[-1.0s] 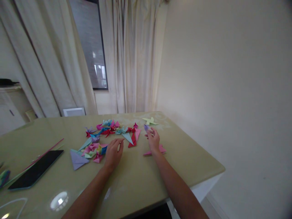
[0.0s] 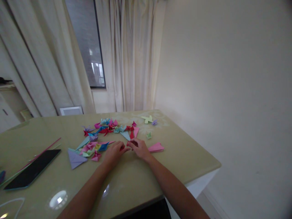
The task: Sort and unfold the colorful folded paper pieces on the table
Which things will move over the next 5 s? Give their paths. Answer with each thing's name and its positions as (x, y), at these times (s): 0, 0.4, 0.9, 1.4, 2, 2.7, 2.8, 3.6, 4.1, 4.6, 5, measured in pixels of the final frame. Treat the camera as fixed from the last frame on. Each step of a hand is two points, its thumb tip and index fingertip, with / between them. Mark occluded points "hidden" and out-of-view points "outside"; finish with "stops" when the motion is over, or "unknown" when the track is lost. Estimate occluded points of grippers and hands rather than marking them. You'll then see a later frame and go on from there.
small red origami flower: (129, 144) (129, 145) (156, 129) (155, 136) stops
red folded paper triangle: (132, 135) (132, 135) (132, 135) (133, 146) (130, 148) (124, 152) (124, 152) (133, 135) (135, 141) stops
light blue folded paper triangle: (126, 135) (126, 135) (126, 135) (127, 140) (127, 139) (120, 133) (118, 133) (117, 142) (130, 140) (130, 139) (131, 141)
left hand: (128, 146)/(122, 151) (130, 147)/(129, 145) (128, 148)/(131, 145) (131, 151)/(130, 151) (125, 149)/(129, 148) (114, 141)/(116, 139) (113, 142)/(115, 141) (120, 142)/(120, 140) (126, 147)/(130, 136) (128, 146)/(130, 141) (128, 147)/(129, 148)
right hand: (128, 142)/(128, 144) (130, 141)/(130, 143) (157, 130)/(155, 131) (133, 143)/(132, 141) (130, 151)/(129, 148) (126, 153)/(127, 150) (126, 153)/(127, 150) (134, 138)/(134, 138) (128, 145)/(129, 142) (127, 145)/(129, 141) (128, 143)/(133, 133)

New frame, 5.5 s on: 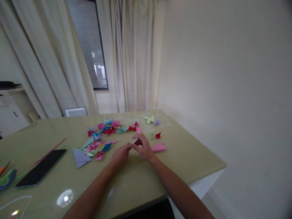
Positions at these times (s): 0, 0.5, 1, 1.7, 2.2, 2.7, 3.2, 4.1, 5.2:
red folded paper triangle: (138, 142) (133, 144) (136, 144) (136, 148) (136, 147) (136, 147) (136, 147) (160, 146) (156, 164)
left hand: (129, 148)/(131, 149) (132, 147)/(131, 149) (132, 148)/(131, 150) (133, 151)/(129, 152) (133, 150)/(130, 151) (132, 149)/(130, 150) (131, 148)/(130, 151) (159, 154)/(158, 143) (150, 168)/(150, 156)
right hand: (130, 144)/(132, 140) (133, 141)/(133, 144) (137, 144)/(134, 145) (138, 150)/(132, 150) (137, 150)/(132, 150) (137, 148)/(131, 148) (134, 146)/(131, 147) (160, 143)/(161, 141) (150, 129)/(149, 125)

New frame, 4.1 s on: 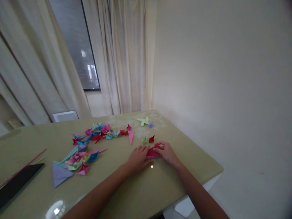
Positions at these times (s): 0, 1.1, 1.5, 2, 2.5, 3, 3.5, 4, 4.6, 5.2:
small red origami flower: (151, 139) (151, 139) (151, 139) (147, 136) (144, 144) (144, 144) stops
red folded paper triangle: (154, 151) (147, 171) (147, 169) stops
pink folded paper triangle: (131, 136) (131, 136) (131, 136) (131, 136) (131, 136) (131, 135) (134, 138) (145, 139) (145, 153) (145, 164)
small green origami flower: (145, 141) (145, 141) (145, 141) (145, 141) (138, 148) (142, 147) stops
left hand: (153, 161)/(151, 148) (143, 179)/(143, 165) (144, 178)/(141, 164) (143, 176)/(142, 163) (143, 175)/(143, 164) (132, 144)/(133, 141) (123, 146)/(129, 143) (135, 144)/(140, 142) (130, 141)/(133, 141) (125, 137)/(126, 136)
right hand: (154, 148)/(154, 146) (143, 133)/(142, 129) (143, 123)/(144, 120) (143, 135)/(142, 132) (138, 153)/(135, 146) (142, 150)/(140, 145) (142, 148)/(140, 144) (149, 137)/(149, 137) (146, 145)/(148, 148) (152, 156)/(149, 152)

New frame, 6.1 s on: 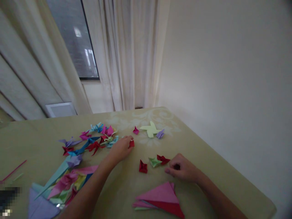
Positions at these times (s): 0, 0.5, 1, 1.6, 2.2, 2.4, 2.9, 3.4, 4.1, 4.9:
small red origami flower: (131, 144) (136, 159) (144, 174) (149, 179) stops
small magenta origami flower: (136, 131) (134, 131) (141, 140) (145, 164) (147, 169) stops
light blue paper crane: (115, 140) (115, 140) (115, 140) (120, 136) (137, 148) (144, 132) (156, 138) (144, 144) (130, 157) (130, 157)
small light blue origami flower: (110, 145) (110, 145) (110, 145) (110, 145) (110, 145) (110, 145) (110, 145) (113, 145) (140, 168) (134, 173)
pale green paper crane: (109, 139) (109, 139) (109, 139) (109, 139) (109, 139) (109, 139) (109, 139) (109, 139) (109, 139) (117, 137)
left hand: (130, 144)/(132, 142) (137, 155)/(137, 157) (137, 168)/(144, 167) (123, 135)/(123, 136) (139, 139)/(139, 141) (142, 140)/(142, 139) (144, 147)/(146, 144) (111, 143)/(112, 141) (138, 166)/(141, 171) (112, 142)/(112, 144)
right hand: (164, 172)/(176, 177) (136, 138)/(135, 133) (143, 145)/(142, 144) (144, 163)/(144, 165) (138, 142)/(140, 141) (149, 133)/(149, 133) (161, 136)/(159, 136) (151, 140)/(150, 139) (147, 140)/(147, 138) (143, 142)/(142, 141)

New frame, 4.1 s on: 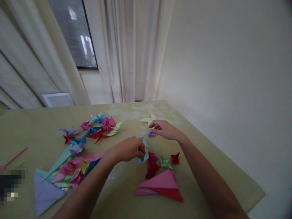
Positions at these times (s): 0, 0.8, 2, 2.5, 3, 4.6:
small light blue origami flower: (143, 157) (137, 161) stops
pale green paper crane: (115, 129) (119, 128) (151, 134) (143, 149) (148, 137) (151, 142)
red paper crane: (99, 135) (99, 135) (99, 135) (102, 134) (105, 133) (153, 132)
left hand: (141, 155)/(144, 160) (114, 133)/(114, 135) (139, 139)/(141, 134) (113, 129)/(114, 129) (104, 134)/(105, 135) unknown
right hand: (150, 131)/(150, 129) (146, 133)/(145, 132) (154, 129)/(154, 130) (146, 147)/(148, 147) (151, 134)/(151, 135) (157, 132)/(156, 130)

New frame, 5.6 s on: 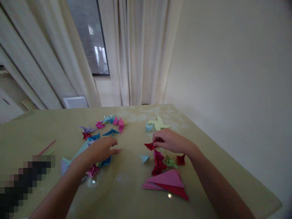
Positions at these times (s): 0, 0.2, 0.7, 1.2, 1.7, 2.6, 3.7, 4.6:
small red origami flower: (151, 146) (150, 152) stops
pink folded paper triangle: (115, 151) (116, 151) (118, 157) (118, 159) (123, 147) (165, 167) (169, 181) (169, 181)
small dark blue origami flower: (106, 162) (106, 162) (106, 162) (106, 162) (106, 162) (106, 162) (105, 164) (141, 141)
left hand: (118, 147)/(117, 145) (114, 153)/(114, 152) (119, 155)/(120, 156) (119, 157)/(117, 156) (128, 135)/(129, 131) (151, 178)/(152, 172) (105, 170)/(105, 171) unknown
right hand: (155, 145)/(155, 147) (157, 147)/(156, 151) (157, 147)/(155, 152) (157, 148)/(155, 152) (146, 141)/(148, 142) (165, 155)/(165, 157) (155, 144)/(151, 143) (150, 145)/(149, 147)

